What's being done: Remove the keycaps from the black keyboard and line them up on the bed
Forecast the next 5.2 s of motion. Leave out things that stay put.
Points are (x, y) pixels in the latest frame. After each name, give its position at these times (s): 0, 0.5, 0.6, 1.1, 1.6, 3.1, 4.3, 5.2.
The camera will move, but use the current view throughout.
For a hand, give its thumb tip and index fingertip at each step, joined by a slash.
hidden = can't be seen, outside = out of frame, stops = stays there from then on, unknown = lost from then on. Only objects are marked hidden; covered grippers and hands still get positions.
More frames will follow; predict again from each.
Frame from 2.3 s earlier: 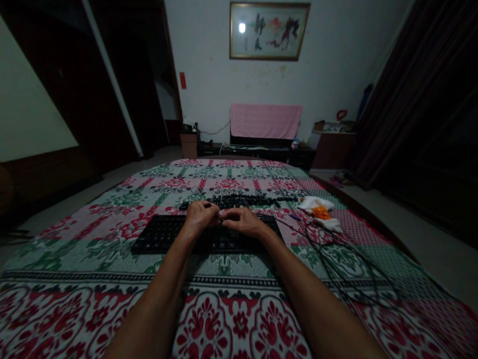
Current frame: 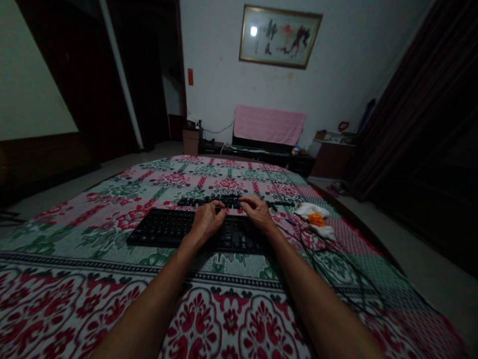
black wire keycap puller: (243, 201) (240, 214) (246, 214) (245, 217) (268, 213) (269, 214) (273, 219) (266, 219)
left hand: (225, 210)/(224, 208) (229, 221)/(230, 208) (231, 222)/(233, 213) (238, 225)/(240, 216) (218, 222)/(219, 218) (214, 227)/(214, 228) stops
right hand: (243, 203)/(239, 200) (242, 217)/(236, 216) (246, 214)/(240, 214) (243, 224)/(241, 214) (262, 213)/(263, 212) (262, 217)/(262, 214) (263, 220)/(264, 220) (260, 221)/(259, 225)

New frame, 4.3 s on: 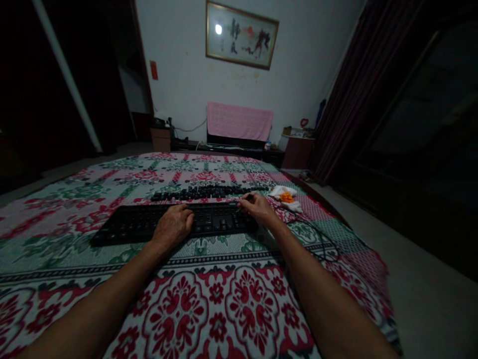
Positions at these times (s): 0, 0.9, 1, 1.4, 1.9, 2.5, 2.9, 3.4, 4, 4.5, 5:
black wire keycap puller: (249, 198) (243, 200) (243, 200) (244, 200) (244, 199) (245, 200) (245, 202) (246, 203) (240, 205) (236, 205) (242, 192)
left hand: (193, 214)/(193, 217) (193, 214)/(193, 216) (193, 215)/(193, 216) (193, 215)/(193, 216) (208, 219)/(209, 215) (214, 225)/(216, 220) (213, 225)/(215, 219) (213, 225)/(215, 220) (215, 226)/(217, 218) stops
right hand: (240, 200)/(241, 201) (238, 203)/(237, 206) (238, 203)/(238, 207) (238, 201)/(237, 206) (238, 202)/(237, 205) (237, 205)/(238, 206) (236, 206)/(237, 206) (237, 208)/(238, 208) (234, 209)/(234, 210) (234, 210)/(232, 209) (235, 197)/(236, 201)

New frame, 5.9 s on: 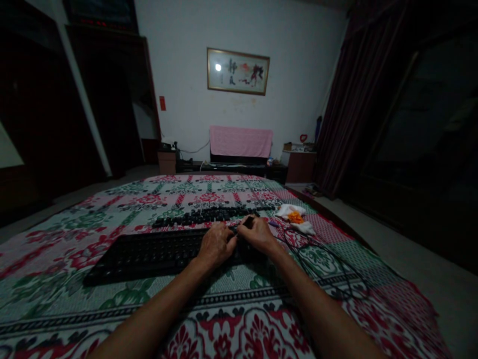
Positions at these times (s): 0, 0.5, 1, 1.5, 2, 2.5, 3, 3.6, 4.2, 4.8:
black wire keycap puller: (248, 221) (246, 221) (242, 226) (245, 216) (237, 212) (236, 211) (256, 203) (255, 218) (255, 225) (251, 226)
black keycap: (235, 230) (235, 230) (233, 233) (237, 227) (231, 219) (230, 217) hidden hidden hidden hidden
left hand: (234, 237)/(232, 239) (234, 237)/(234, 233) (233, 238)/(233, 237) (228, 232)/(226, 218) (211, 231)/(209, 231) stops
right hand: (241, 225)/(242, 228) (239, 225)/(242, 231) (234, 235)/(237, 235) (239, 225)/(242, 228) (234, 218)/(236, 216) (232, 218)/(234, 216) (252, 202)/(246, 213) (245, 225)/(248, 230) (247, 237)/(248, 235) (245, 239)/(246, 237)

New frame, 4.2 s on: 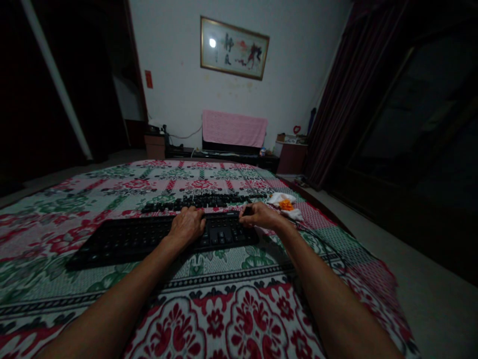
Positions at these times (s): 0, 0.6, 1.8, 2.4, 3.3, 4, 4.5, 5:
black wire keycap puller: (248, 210) (244, 212) (248, 202) (238, 198) (242, 198) (234, 197) (251, 190) (252, 205)
black keycap: hidden hidden (239, 214) (226, 213) (229, 205) (228, 204) hidden hidden
left hand: (204, 219)/(203, 216) (204, 220)/(203, 217) (232, 241)/(229, 224) (225, 221)/(228, 223) (221, 220)/(219, 204) (215, 221)/(215, 219) stops
right hand: (240, 222)/(241, 220) (238, 224)/(238, 221) (240, 206)/(240, 209) (229, 207)/(228, 207) (230, 204)/(233, 204) (229, 201)/(233, 201) (254, 183)/(248, 193) (247, 202)/(249, 214)

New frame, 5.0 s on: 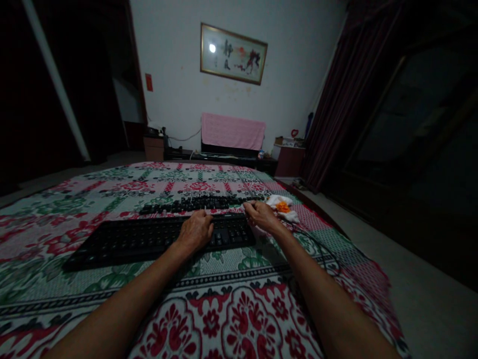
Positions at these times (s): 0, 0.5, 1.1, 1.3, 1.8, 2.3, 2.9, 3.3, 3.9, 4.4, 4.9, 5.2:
black wire keycap puller: (249, 206) (246, 209) (246, 210) (245, 210) (247, 205) (240, 204) (238, 208) (234, 215) (237, 200) (235, 200) (243, 193) (259, 200)
black keycap: hidden hidden hidden hidden hidden (231, 215) (226, 216) (224, 223) (232, 207) (230, 206) hidden hidden
left hand: (213, 223)/(211, 224) (213, 223)/(211, 223) (231, 241)/(227, 224) (232, 241)/(227, 223) (233, 242)/(228, 224) (228, 226)/(230, 216) (222, 224)/(225, 215) (223, 228)/(231, 211) (211, 223)/(214, 216) stops
right hand: (244, 204)/(246, 215) (240, 210)/(241, 218) (240, 212)/(241, 216) (240, 212)/(241, 217) (243, 205)/(244, 211) (232, 204)/(231, 212) (231, 210)/(230, 213) (226, 227)/(227, 228) (235, 205)/(236, 206) (233, 204)/(234, 205) (239, 193)/(240, 198) (257, 199)/(251, 201)

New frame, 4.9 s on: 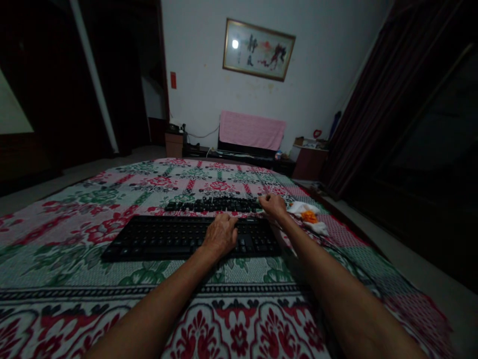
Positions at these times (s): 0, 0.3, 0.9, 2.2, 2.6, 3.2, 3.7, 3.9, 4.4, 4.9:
black wire keycap puller: (267, 198) (286, 209) (289, 221) (292, 220) (287, 225) (281, 228) (282, 229) (281, 229) (280, 226) (284, 200)
left hand: (235, 229)/(238, 224) (235, 229)/(237, 224) (228, 233)/(228, 230) (227, 236)/(227, 232) (227, 236)/(226, 233) (228, 236)/(228, 233) (228, 236)/(227, 233) (236, 238)/(235, 230) (259, 254)/(257, 236) (258, 249)/(257, 227)
right hand: (262, 198)/(263, 203) (284, 207)/(277, 209) (290, 217)/(281, 220) (284, 222)/(282, 233) (280, 226)/(282, 239) (275, 228)/(276, 237) (276, 230)/(276, 239) (275, 233)/(276, 239) (276, 232)/(277, 238) (275, 202)/(275, 210)

